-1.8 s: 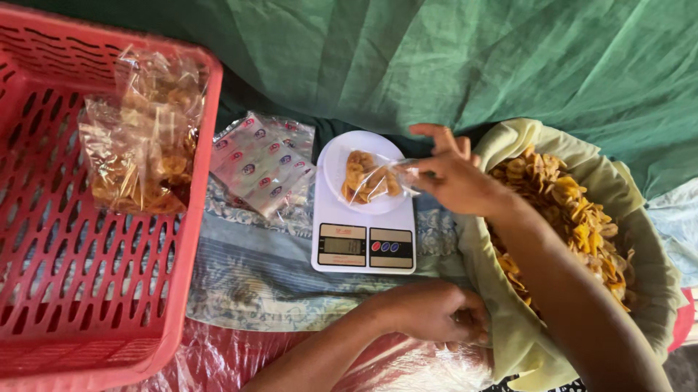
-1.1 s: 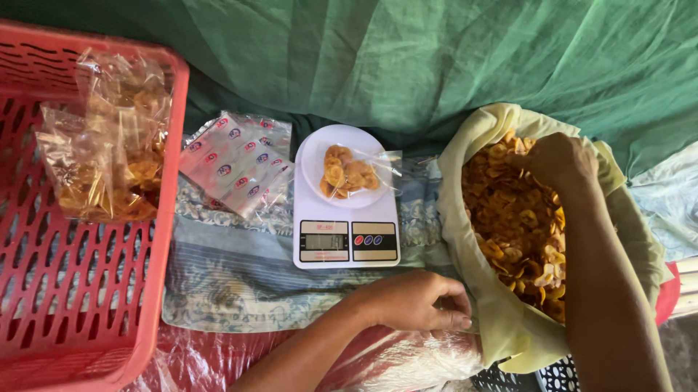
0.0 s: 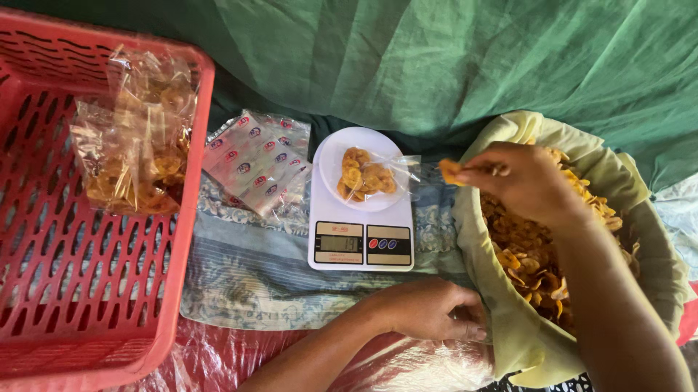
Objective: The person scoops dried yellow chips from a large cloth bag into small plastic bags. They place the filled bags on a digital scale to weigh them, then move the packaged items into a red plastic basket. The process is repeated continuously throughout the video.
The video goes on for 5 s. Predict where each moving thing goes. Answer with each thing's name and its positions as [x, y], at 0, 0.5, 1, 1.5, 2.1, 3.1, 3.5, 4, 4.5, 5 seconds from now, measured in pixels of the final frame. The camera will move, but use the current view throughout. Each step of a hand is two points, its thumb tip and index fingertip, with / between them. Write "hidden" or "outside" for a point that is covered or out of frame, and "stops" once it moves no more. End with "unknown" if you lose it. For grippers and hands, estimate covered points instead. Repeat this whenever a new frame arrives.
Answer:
dried yellow chip: [450, 172] [390, 179] [401, 194] [401, 194] [401, 194] [401, 194] hidden hidden hidden hidden
dried yellow chip: hidden hidden hidden hidden [564, 175] [444, 172] hidden hidden hidden hidden
right hand: [466, 179]/[468, 170] [406, 180]/[394, 169] [519, 143]/[507, 135] [521, 146]/[515, 136] [546, 194]/[580, 177] [454, 178]/[459, 168] [415, 182]/[406, 175] [441, 149]/[439, 140] [442, 146]/[437, 140] [548, 182]/[550, 178]

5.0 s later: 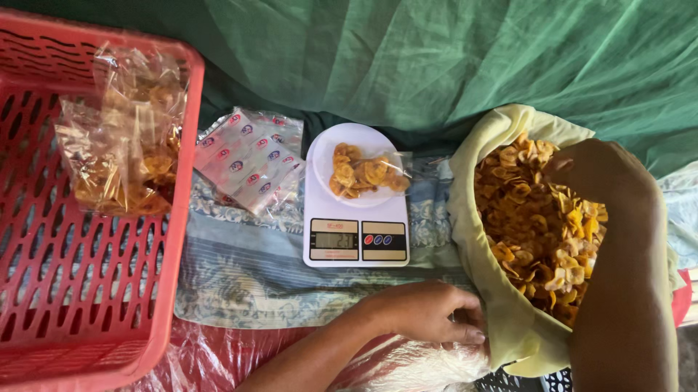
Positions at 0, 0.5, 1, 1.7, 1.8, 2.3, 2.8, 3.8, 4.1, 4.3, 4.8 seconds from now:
right hand: [546, 178]/[548, 174] [540, 187]/[546, 184] [567, 193]/[578, 189] [412, 165]/[411, 160] [414, 165]/[406, 164] [441, 160]/[433, 154] [419, 207]/[419, 194] [440, 166]/[430, 158] [435, 166]/[430, 155] [433, 158]/[429, 148] [442, 158]/[438, 148]

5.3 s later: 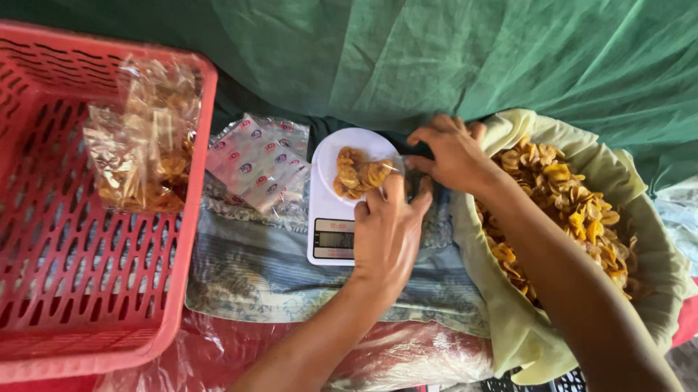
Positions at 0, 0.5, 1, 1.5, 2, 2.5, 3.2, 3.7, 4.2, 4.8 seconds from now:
small clear plastic bag of chips: [365, 174] [403, 204] [401, 225] [413, 184] [391, 177] [384, 178] [307, 106] [118, 207] [121, 206] [117, 199]
left hand: [405, 214]/[418, 191] [379, 227]/[377, 216] [404, 210]/[394, 200] [385, 185]/[336, 101] [383, 206]/[381, 174] [376, 190]/[374, 172] [377, 191]/[366, 183] [356, 182]/[352, 178] [350, 178]/[347, 174] [352, 177]/[349, 175]
right hand: [411, 162]/[413, 142] [439, 178]/[449, 172] [437, 235]/[427, 197] [435, 185]/[434, 170] [431, 179]/[429, 97] [388, 170]/[389, 137] [315, 82]/[317, 74] [101, 211]/[87, 191] [127, 207]/[112, 185] [146, 188]/[124, 161]

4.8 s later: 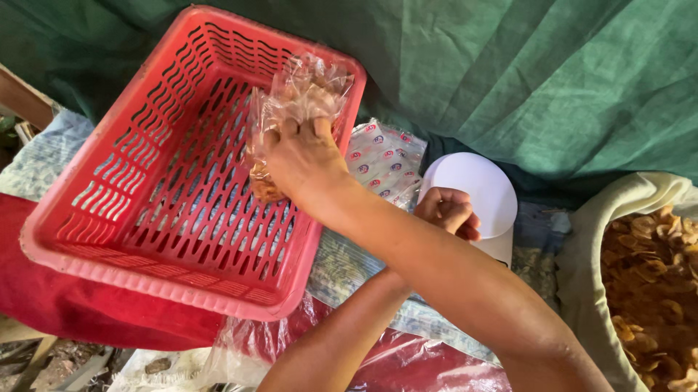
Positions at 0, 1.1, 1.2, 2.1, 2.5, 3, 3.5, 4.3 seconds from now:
small clear plastic bag of chips: [267, 170] [280, 162] [279, 161] [303, 157] stops
small clear plastic bag: hidden hidden hidden hidden hidden [430, 191] [506, 160] [511, 237]
left hand: [467, 203]/[462, 200] [459, 206]/[434, 221] [464, 207]/[437, 220] [393, 181]/[392, 172] [395, 173]/[389, 163] [428, 191]/[422, 175] [460, 182]/[466, 181] [517, 242]/[499, 243]
right hand: [292, 167]/[283, 141] [298, 179]/[264, 162] [290, 176]/[261, 164] [431, 202]/[424, 192] [411, 193]/[402, 180] [444, 194]/[445, 187] [563, 155]/[555, 159] [513, 222]/[516, 221]

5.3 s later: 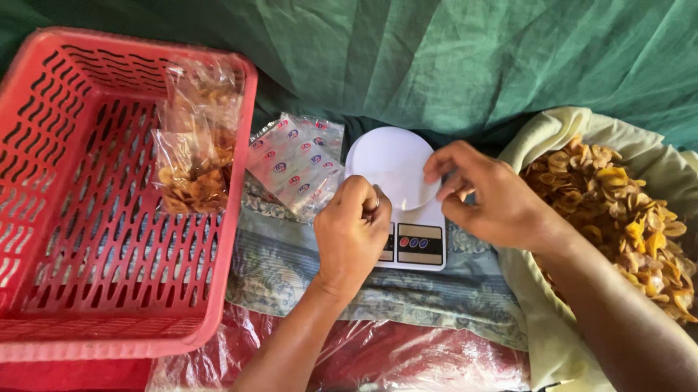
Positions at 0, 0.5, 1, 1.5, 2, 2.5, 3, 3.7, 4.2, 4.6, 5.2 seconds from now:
small clear plastic bag: [409, 196] [423, 226] [491, 235] [538, 230] [518, 243] [505, 233] [481, 228] [514, 248] [517, 250] [511, 247] [513, 244]
small handful of yellow chips: hidden hidden hidden hidden hidden hidden hidden hidden hidden [547, 259] [592, 219]
left hand: [380, 193]/[367, 205] [413, 213]/[398, 207] [518, 279]/[477, 155] [503, 245]/[505, 220] [495, 250]/[492, 228] [503, 257]/[500, 234] [513, 262]/[508, 233] [497, 264]/[496, 248] [495, 266]/[498, 246] [490, 263]/[495, 243] [497, 267]/[500, 237]
right hand: [443, 198]/[433, 163] [426, 210]/[419, 185] [521, 211]/[514, 199] [575, 219]/[570, 204] [584, 250]/[581, 232] [520, 244]/[518, 233] [500, 246]/[491, 243] [545, 240]/[526, 225] [541, 291]/[563, 270] [561, 264]/[566, 252] [601, 233]/[601, 222]

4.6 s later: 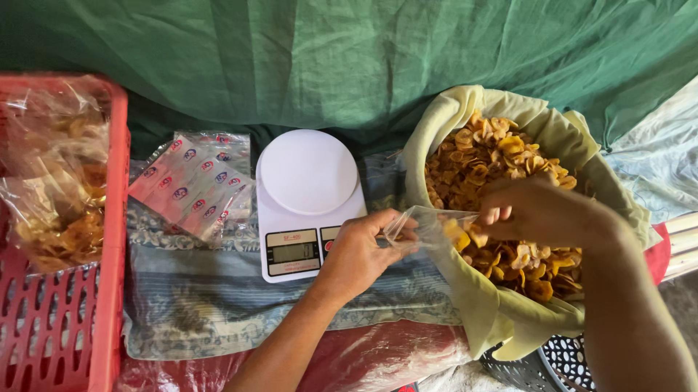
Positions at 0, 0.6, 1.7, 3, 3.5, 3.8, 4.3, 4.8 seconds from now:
small clear plastic bag: [428, 229] [427, 226] [408, 219] [413, 220] [420, 223] [432, 228] stops
small handful of yellow chips: [464, 232] [488, 187] [412, 213] [395, 226] [392, 243] [403, 248] [396, 246] hidden
left hand: [412, 249]/[413, 228] [418, 252]/[415, 222] [420, 246]/[401, 202] [418, 247]/[412, 218] [425, 256]/[422, 237] [430, 263]/[423, 241] [424, 261]/[421, 234] [426, 251]/[427, 222]
right hand: [476, 234]/[479, 221] [498, 199]/[496, 189] [428, 222]/[416, 214] [422, 247]/[411, 222] [458, 208]/[441, 198] [454, 240]/[448, 216] [522, 189]/[517, 160] [446, 241]/[441, 229]

